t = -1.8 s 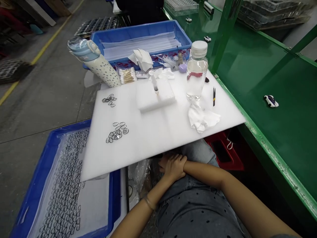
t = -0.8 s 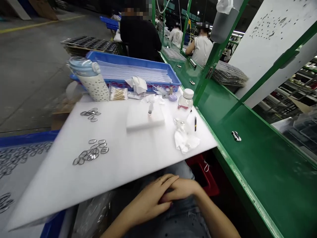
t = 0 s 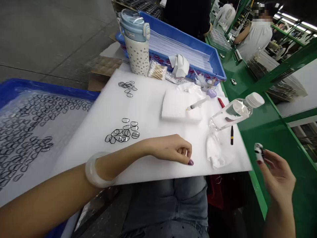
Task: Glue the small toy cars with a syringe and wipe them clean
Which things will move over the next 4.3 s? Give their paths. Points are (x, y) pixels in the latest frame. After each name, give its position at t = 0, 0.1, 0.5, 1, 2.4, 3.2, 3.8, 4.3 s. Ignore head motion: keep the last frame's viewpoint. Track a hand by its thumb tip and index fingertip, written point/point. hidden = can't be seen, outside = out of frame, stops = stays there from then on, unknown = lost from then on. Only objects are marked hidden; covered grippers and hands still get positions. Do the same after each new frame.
white and black toy car: (259, 152) (248, 152) (186, 149) (185, 150) (187, 141) (187, 141) (187, 142) (186, 147)
clear glue syringe: (198, 104) (198, 104) (198, 104) (215, 109) (221, 124) (220, 127) (220, 128) (253, 97)
left hand: (190, 162)/(186, 162) (186, 150)/(181, 153) (176, 159)/(185, 154) (182, 157)/(187, 143) (190, 144)/(186, 138) (190, 145)/(185, 139) (191, 144)/(185, 138) (184, 155)/(186, 142)

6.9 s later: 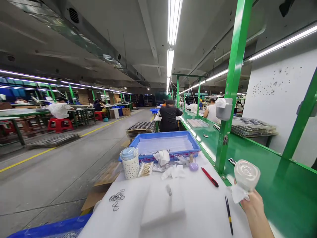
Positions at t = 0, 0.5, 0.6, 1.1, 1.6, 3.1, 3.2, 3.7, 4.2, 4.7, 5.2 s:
white wiping cloth: (239, 194) (236, 198) (234, 195) (217, 173) outside outside outside outside outside outside outside
clear bottle with white cap: (247, 176) (224, 186) (222, 185) (207, 184) stops
right hand: (244, 180)/(244, 180) (238, 175)/(238, 179) unknown

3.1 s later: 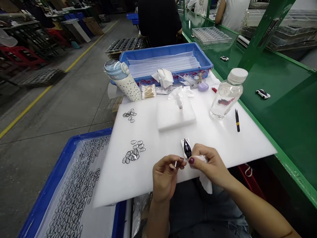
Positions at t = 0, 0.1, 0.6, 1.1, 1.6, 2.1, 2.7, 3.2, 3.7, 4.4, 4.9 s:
white and black toy car: (186, 147) (186, 147) (186, 147) (186, 147) (187, 148) (187, 147) (188, 152) (187, 153) (188, 154) (188, 154) (269, 134)
white wiping cloth: (204, 173) (202, 165) (201, 151) (226, 148) (197, 147) (198, 147) (198, 145) (220, 152) (208, 140) (211, 139) (211, 139)
small black-rimmed clear window piece: (176, 163) (173, 162) (181, 154) (188, 152) (188, 151) (188, 150) hidden hidden hidden hidden hidden
left hand: (174, 166)/(177, 161) (173, 164)/(176, 159) (180, 157)/(177, 152) (188, 153)/(189, 149) (183, 153)/(184, 144) (182, 153)/(185, 144) (190, 158)/(184, 144) (184, 157)/(186, 147) (185, 154)/(186, 147) (185, 158)/(187, 147) (192, 160)/(192, 145)
right hand: (185, 161)/(193, 166) (192, 155)/(189, 159) (206, 153)/(200, 152) (231, 132)/(227, 138) (193, 149)/(194, 151) (193, 150)/(195, 152) (202, 150)/(196, 148) (197, 158)/(192, 156) (209, 143)/(208, 135) (194, 158)/(188, 145) (275, 139)/(294, 125)

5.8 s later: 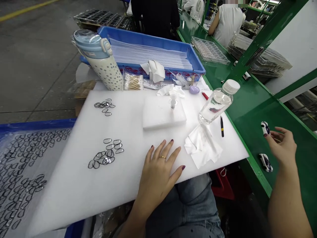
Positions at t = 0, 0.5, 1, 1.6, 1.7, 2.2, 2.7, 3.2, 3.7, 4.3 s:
white and black toy car: (265, 128) (168, 162) (178, 161) (183, 162) (183, 162) (184, 164) (181, 162) (180, 161) (180, 161) (182, 164)
clear glue syringe: (173, 102) (173, 102) (173, 102) (173, 102) (176, 105) (189, 123) (213, 148) (208, 149) (210, 151) (210, 115)
left hand: (182, 164)/(180, 148) (170, 156)/(164, 147) (181, 172)/(184, 159) (179, 166)/(181, 152) (178, 167)/(181, 153) (179, 167)/(180, 155) (180, 163)/(178, 153) (180, 164)/(177, 153) (181, 165)/(177, 153) (179, 169)/(179, 156)
right hand: (261, 135)/(272, 130) (180, 153)/(168, 151) (198, 162)/(194, 151) (178, 122)/(181, 105) (169, 116)/(169, 107) (181, 126)/(179, 127) (239, 132)/(208, 159) (229, 133)/(205, 160) (232, 136)/(206, 162) (221, 99)/(196, 126)

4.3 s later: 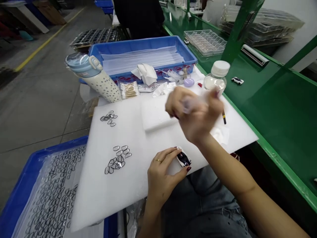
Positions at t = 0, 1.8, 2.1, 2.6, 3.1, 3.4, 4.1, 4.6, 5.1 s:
white and black toy car: (183, 158) (172, 154) (172, 154) (172, 154) (172, 154) (172, 154) (177, 151) stops
clear glue syringe: (191, 104) (164, 108) stops
white wiping cloth: (221, 136) hidden (197, 187) (194, 167) (175, 169) (173, 171) (193, 150) (192, 152) (192, 153)
small black-rimmed clear window piece: hidden (172, 162) (184, 165) (167, 168) (168, 170) (167, 172) (180, 155) stops
left hand: (184, 163)/(182, 151) (163, 164)/(171, 161) (185, 165)/(188, 158) (162, 173)/(171, 164) (166, 173)/(167, 166) (168, 171)/(168, 165) (179, 157)/(181, 153) (176, 157)/(175, 148) (175, 157)/(176, 149)

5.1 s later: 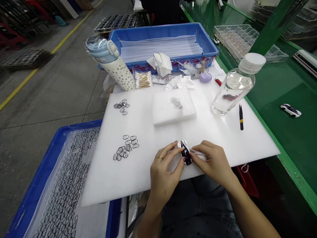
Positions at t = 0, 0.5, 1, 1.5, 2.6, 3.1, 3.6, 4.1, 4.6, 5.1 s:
white and black toy car: (185, 153) (187, 156) (184, 156) (184, 157) (305, 176) (305, 176) (305, 176) (305, 176) (305, 176) hidden
white and black toy car: (290, 110) (290, 110) (290, 110) (290, 110) (290, 110) (290, 110) (290, 110) (290, 110) (301, 162) (180, 153)
white wiping cloth: (199, 155) (202, 151) (199, 153) (223, 135) (224, 133) stops
left hand: (182, 157)/(184, 149) (187, 161)/(187, 142) (180, 156)/(183, 145) (181, 156)/(182, 145) (179, 156)/(180, 152) (179, 155)/(181, 152) (180, 156)/(182, 152) (181, 157)/(183, 154) (180, 159)/(182, 154) (187, 160)/(173, 138)
right hand: (192, 152)/(191, 151) (198, 149)/(194, 149) (190, 154)/(190, 151) (215, 137)/(218, 121) (238, 165)/(240, 169) unknown

